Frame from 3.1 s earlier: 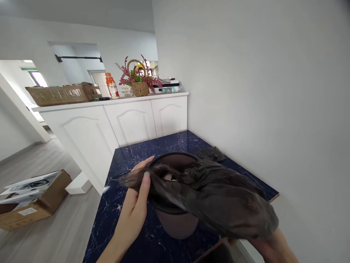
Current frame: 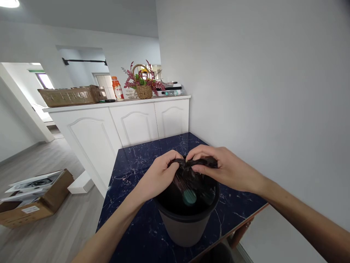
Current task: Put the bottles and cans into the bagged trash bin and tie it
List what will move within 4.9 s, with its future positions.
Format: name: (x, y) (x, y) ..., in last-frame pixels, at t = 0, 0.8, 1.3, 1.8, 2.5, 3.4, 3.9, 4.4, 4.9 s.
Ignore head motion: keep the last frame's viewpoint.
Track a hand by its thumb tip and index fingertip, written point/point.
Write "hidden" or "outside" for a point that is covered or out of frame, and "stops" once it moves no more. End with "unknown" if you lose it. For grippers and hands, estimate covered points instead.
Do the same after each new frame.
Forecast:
black trash bag filled with cans and bottles: (190, 186) (189, 186) (189, 189) (189, 189) (188, 192) (191, 195) (190, 202) (203, 172) (258, 138)
left hand: (178, 162)/(181, 169) (177, 167)/(180, 167) (189, 154)/(187, 167) (185, 155)/(172, 173) (174, 148)/(178, 163) (157, 166)/(157, 178) (133, 170)/(147, 171) (147, 199)/(148, 208) (148, 200)/(149, 209)
right hand: (193, 165)/(191, 164) (193, 154)/(197, 154) (194, 157)/(194, 161) (196, 168)/(196, 175) (199, 159)/(208, 168) (203, 168)/(211, 173) (179, 193)/(185, 193) (195, 139)/(200, 143) (276, 118)/(273, 121)

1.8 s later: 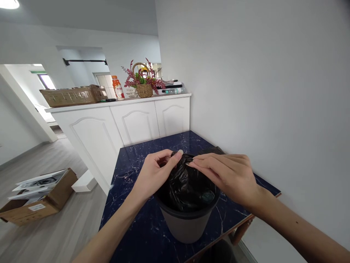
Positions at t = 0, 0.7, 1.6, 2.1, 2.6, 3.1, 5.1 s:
black trash bag filled with cans and bottles: (189, 186) (188, 189) (191, 192) (191, 199) (201, 169) (259, 135) (245, 169)
left hand: (185, 152)/(172, 170) (174, 145)/(178, 160) (157, 164)/(157, 176) (133, 168)/(147, 169) (148, 196)/(149, 205) (149, 197)/(150, 206) (152, 196)/(153, 203)
right hand: (196, 165)/(197, 172) (199, 156)/(209, 165) (204, 165)/(212, 170) (180, 190)/(186, 190) (195, 136)/(200, 140) (278, 114)/(275, 117) unknown

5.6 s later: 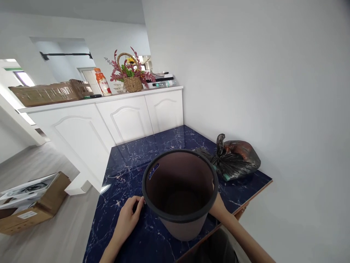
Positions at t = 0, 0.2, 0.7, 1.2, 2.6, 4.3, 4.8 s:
empty black trash bag: (203, 153) (208, 165) (223, 201) (226, 198) hidden hidden hidden
left hand: (143, 199)/(145, 204) (143, 200)/(144, 205) (147, 201)/(146, 206) (149, 205)/(148, 210) (151, 210)/(155, 207) (151, 210)/(152, 213) (161, 246)/(159, 257)

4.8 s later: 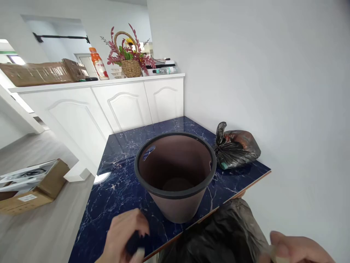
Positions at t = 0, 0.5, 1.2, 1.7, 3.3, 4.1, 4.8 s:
empty black trash bag: hidden outside outside outside hidden outside (178, 188)
left hand: (149, 225)/(147, 235) (132, 262)/outside outside outside unknown

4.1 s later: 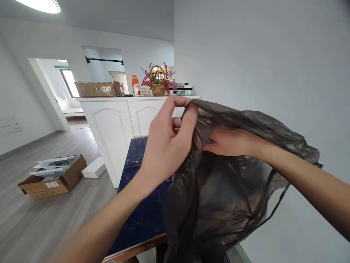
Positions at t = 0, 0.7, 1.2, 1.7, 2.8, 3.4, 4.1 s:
mauve plastic trash bin: (199, 166) (199, 166) (199, 166) (199, 166) (199, 166) (199, 166) (195, 176)
empty black trash bag: (230, 179) (203, 168) (195, 164) (198, 175) (194, 170) (198, 170) (195, 173)
left hand: (199, 109)/(197, 115) (173, 119)/(170, 125) (172, 119)/(168, 125) (175, 131)/(171, 137) (172, 151)/(168, 152) (172, 180)/(169, 173) (165, 185)/(166, 170)
right hand: (195, 148)/(196, 144) (192, 152)/(185, 155) (206, 151)/(195, 148) (188, 161)/(182, 163) unknown

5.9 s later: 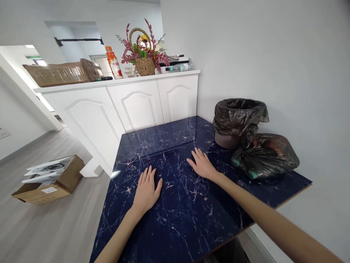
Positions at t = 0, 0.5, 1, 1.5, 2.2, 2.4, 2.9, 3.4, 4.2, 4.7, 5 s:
left hand: (160, 180)/(156, 170) (163, 171)/(158, 161) (163, 173)/(158, 163) (162, 173)/(158, 163) (162, 173)/(158, 163) (162, 172)/(158, 163) stops
right hand: (188, 157)/(192, 149) (187, 160)/(190, 153) (189, 161)/(190, 154) (190, 161)/(190, 155) (190, 161)/(190, 155) (190, 162)/(189, 155) (189, 163)/(188, 156) (190, 163)/(189, 156) (185, 170)/(184, 160) (189, 179)/(184, 168) (211, 178)/(202, 168)

